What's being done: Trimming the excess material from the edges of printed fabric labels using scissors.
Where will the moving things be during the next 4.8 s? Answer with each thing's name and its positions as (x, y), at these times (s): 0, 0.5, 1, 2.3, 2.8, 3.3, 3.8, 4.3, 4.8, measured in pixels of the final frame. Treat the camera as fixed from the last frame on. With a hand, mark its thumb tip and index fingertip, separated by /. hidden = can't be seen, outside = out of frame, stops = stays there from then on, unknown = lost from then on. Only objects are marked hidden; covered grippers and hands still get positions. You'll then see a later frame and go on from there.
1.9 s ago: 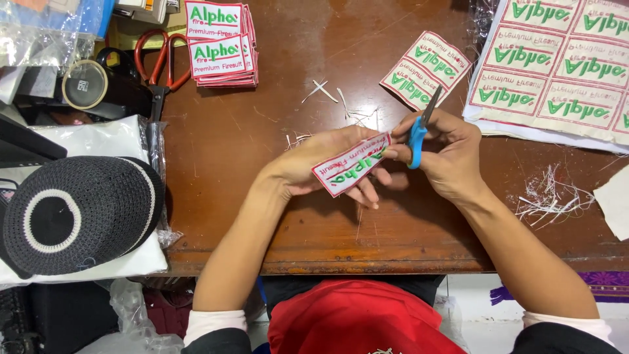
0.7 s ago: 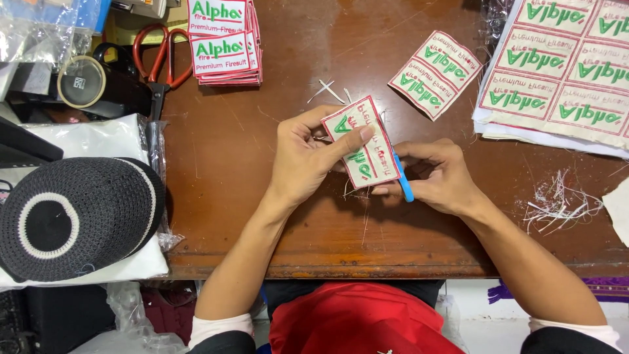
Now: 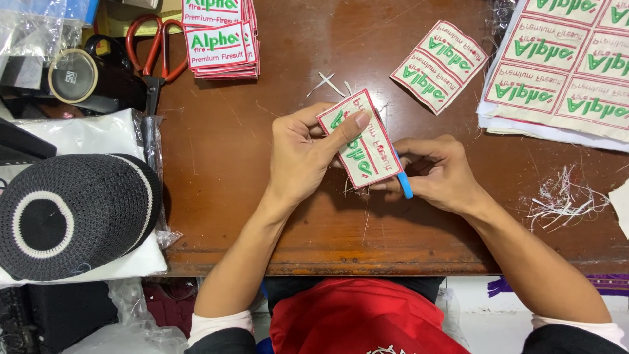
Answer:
single red-bordered Alpha fabric label: (360, 139) (358, 137) (356, 137) (351, 130) (361, 147) (361, 140) (350, 117) (323, 102) (325, 105)
small blue-handled scissors: (399, 165) (398, 165) (394, 158) (415, 122) (460, 101) (433, 119) (436, 117) (389, 159) (389, 158)
left hand: (370, 118)/(365, 115) (369, 116)/(364, 113) (367, 116)/(363, 115) (362, 114)/(356, 108) (379, 141)/(366, 104) (386, 139)/(375, 99) (388, 130)/(376, 114) (368, 118)/(347, 99) (373, 115)/(352, 97)
right hand: (371, 190)/(374, 169) (376, 177)/(380, 164) (370, 186)/(376, 170) (390, 155)/(397, 139) (418, 123)/(427, 112) (397, 144)/(412, 124) (398, 138)/(411, 120) (364, 194)/(370, 170) (365, 186)/(374, 167)

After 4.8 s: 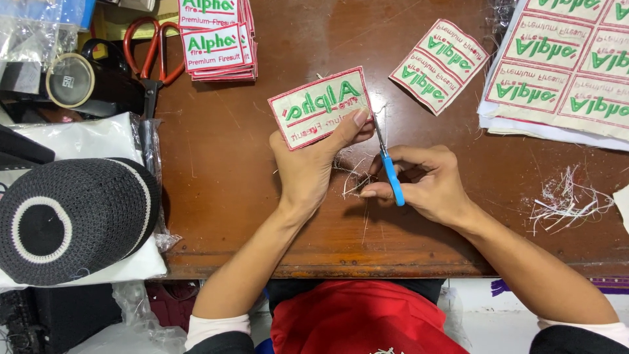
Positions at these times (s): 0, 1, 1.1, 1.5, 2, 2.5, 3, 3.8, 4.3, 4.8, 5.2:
single red-bordered Alpha fabric label: (320, 108) (319, 110) (319, 110) (321, 112) (325, 114) (328, 116) (331, 116) (341, 106) (337, 111) (321, 136) (315, 145)
small blue-handled scissors: (386, 161) (387, 161) (387, 162) (388, 161) (388, 160) (390, 160) (391, 160) (397, 154) (395, 153) (382, 163) (377, 166)
left hand: (369, 118)/(348, 100) (368, 118)/(345, 100) (368, 118)/(345, 100) (371, 120)/(347, 98) (372, 125)/(348, 101) (376, 127)/(352, 103) (376, 127)/(351, 105) (345, 116)/(356, 99) (336, 131)/(349, 93) (292, 158)/(342, 139) (317, 174)/(331, 162)
right hand: (363, 189)/(371, 170) (362, 189)/(371, 173) (361, 187)/(371, 173) (363, 179)/(376, 172) (361, 184)/(372, 171) (360, 181)/(372, 170) (362, 181)/(374, 171) (369, 176)/(384, 168) (369, 183)/(381, 168) (360, 187)/(373, 179) (358, 188)/(370, 181)

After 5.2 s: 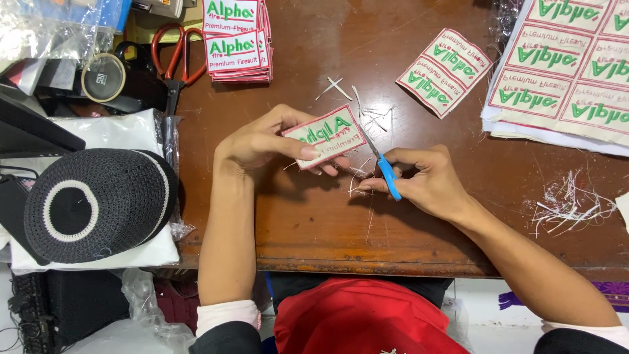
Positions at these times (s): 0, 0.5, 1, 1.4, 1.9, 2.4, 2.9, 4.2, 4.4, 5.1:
single red-bordered Alpha fabric label: (324, 137) (329, 134) (331, 139) (331, 141) (335, 145) (337, 146) (337, 148) (339, 156) (341, 156) (334, 142)
small blue-handled scissors: (382, 162) (383, 162) (380, 163) (379, 164) (380, 165) (381, 166) (380, 165) (381, 166) (381, 164) (399, 147)
left hand: (325, 163)/(339, 154) (354, 131)/(354, 132) (351, 134)/(348, 142) (348, 137)/(350, 145) (352, 141)/(353, 150) (351, 142)/(354, 150) (353, 144)/(354, 154) (358, 150)/(357, 159) (361, 151)/(361, 160) (347, 137)/(348, 144)
right hand: (364, 183)/(375, 176) (365, 185)/(376, 179) (364, 190)/(376, 181) (362, 188)/(378, 180) (361, 189)/(378, 179) (361, 188)/(377, 179) (361, 188)/(376, 178) (360, 189)/(375, 176) (360, 182)/(374, 174) (376, 167)/(387, 164)

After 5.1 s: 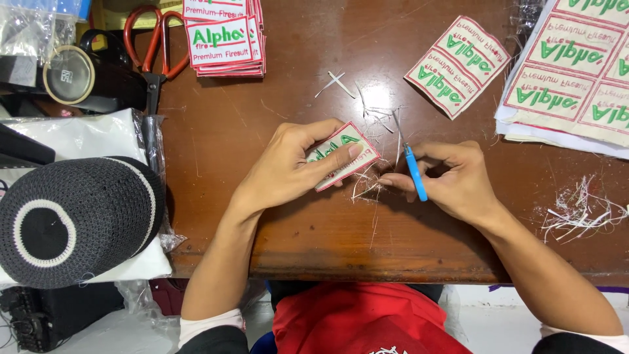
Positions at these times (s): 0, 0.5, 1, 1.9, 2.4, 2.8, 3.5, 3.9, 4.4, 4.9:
single red-bordered Alpha fabric label: (340, 156) (366, 159) (349, 168) (341, 167) (341, 166) (342, 167) (344, 168) (344, 164) (388, 125) (407, 133)
small blue-handled scissors: (410, 157) (441, 147) (404, 172) (394, 176) (394, 175) (395, 173) (397, 168) (414, 155) (462, 121) (470, 123)
left hand: (355, 152)/(356, 158) (377, 158)/(379, 145) (367, 150)/(366, 151) (360, 147)/(358, 152) (359, 148)/(359, 151) (360, 150)/(360, 152) (363, 149)/(361, 153) (360, 146)/(362, 142) (374, 162)/(371, 165) (378, 166)/(377, 173)
right hand: (384, 179)/(397, 176) (397, 165)/(410, 150) (385, 201)/(397, 186) (379, 207)/(393, 196) (380, 206)/(392, 195) (378, 199)/(394, 192) (376, 193)/(390, 188) (385, 180)/(396, 171) (422, 140)/(428, 131) (423, 142)/(438, 132)

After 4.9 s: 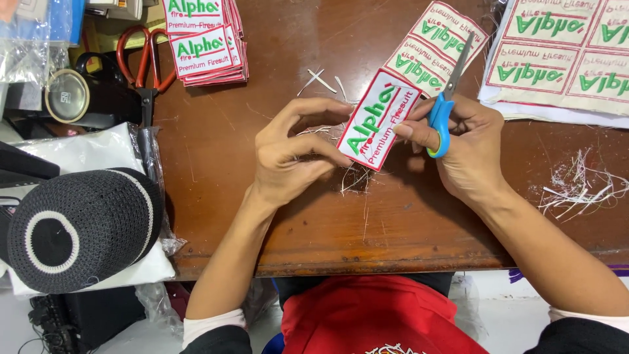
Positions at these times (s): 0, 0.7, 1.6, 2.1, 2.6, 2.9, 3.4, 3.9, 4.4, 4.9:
single red-bordered Alpha fabric label: (378, 120) (377, 112) (350, 162) (335, 161) (320, 159) (317, 159) (322, 161) stops
small blue-handled scissors: (442, 104) (458, 103) (426, 120) (426, 114) (403, 137) (389, 149) (375, 162) stops
left hand: (350, 154)/(348, 160) (344, 141)/(339, 111) (354, 148)/(356, 135) (343, 137)/(343, 133) (327, 136)/(328, 131) (326, 134)/(327, 129) (336, 137)/(340, 129) (338, 136)/(343, 130) stops
right hand: (398, 127)/(412, 117) (407, 115)/(426, 105) (383, 144)/(397, 134) (388, 138)/(401, 131) (369, 167)/(379, 155) (365, 182)/(375, 170) (359, 193)/(367, 183) (355, 189)/(367, 182) (354, 194)/(365, 186) (354, 188)/(365, 180)

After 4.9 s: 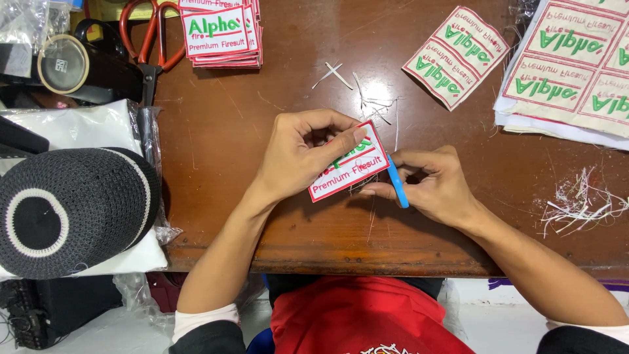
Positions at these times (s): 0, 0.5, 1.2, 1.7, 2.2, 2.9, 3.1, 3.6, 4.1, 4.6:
single red-bordered Alpha fabric label: (345, 161) (345, 160) (343, 158) (343, 158) (343, 160) (344, 152) (353, 146) (378, 151) (391, 141) (406, 130)
small blue-handled scissors: (391, 166) (391, 166) (390, 167) (389, 167) (390, 168) (412, 141) (432, 130) (450, 121) (444, 129) (486, 96)
left hand: (362, 135)/(365, 131) (362, 133)/(366, 129) (360, 131)/(365, 127) (361, 132)/(366, 128) (362, 132)/(367, 130) (356, 124)/(361, 120) (355, 126)/(359, 116) (377, 129)/(367, 99) (383, 131)/(386, 126) (379, 153)/(380, 147)
right hand: (368, 188)/(381, 181) (367, 190)/(378, 183) (366, 194)/(378, 185) (365, 188)/(376, 181) (365, 192)/(377, 183) (386, 171)/(396, 164) (395, 153)/(406, 139) (407, 137)/(419, 119) (406, 139)/(419, 122) (435, 108)/(452, 96)

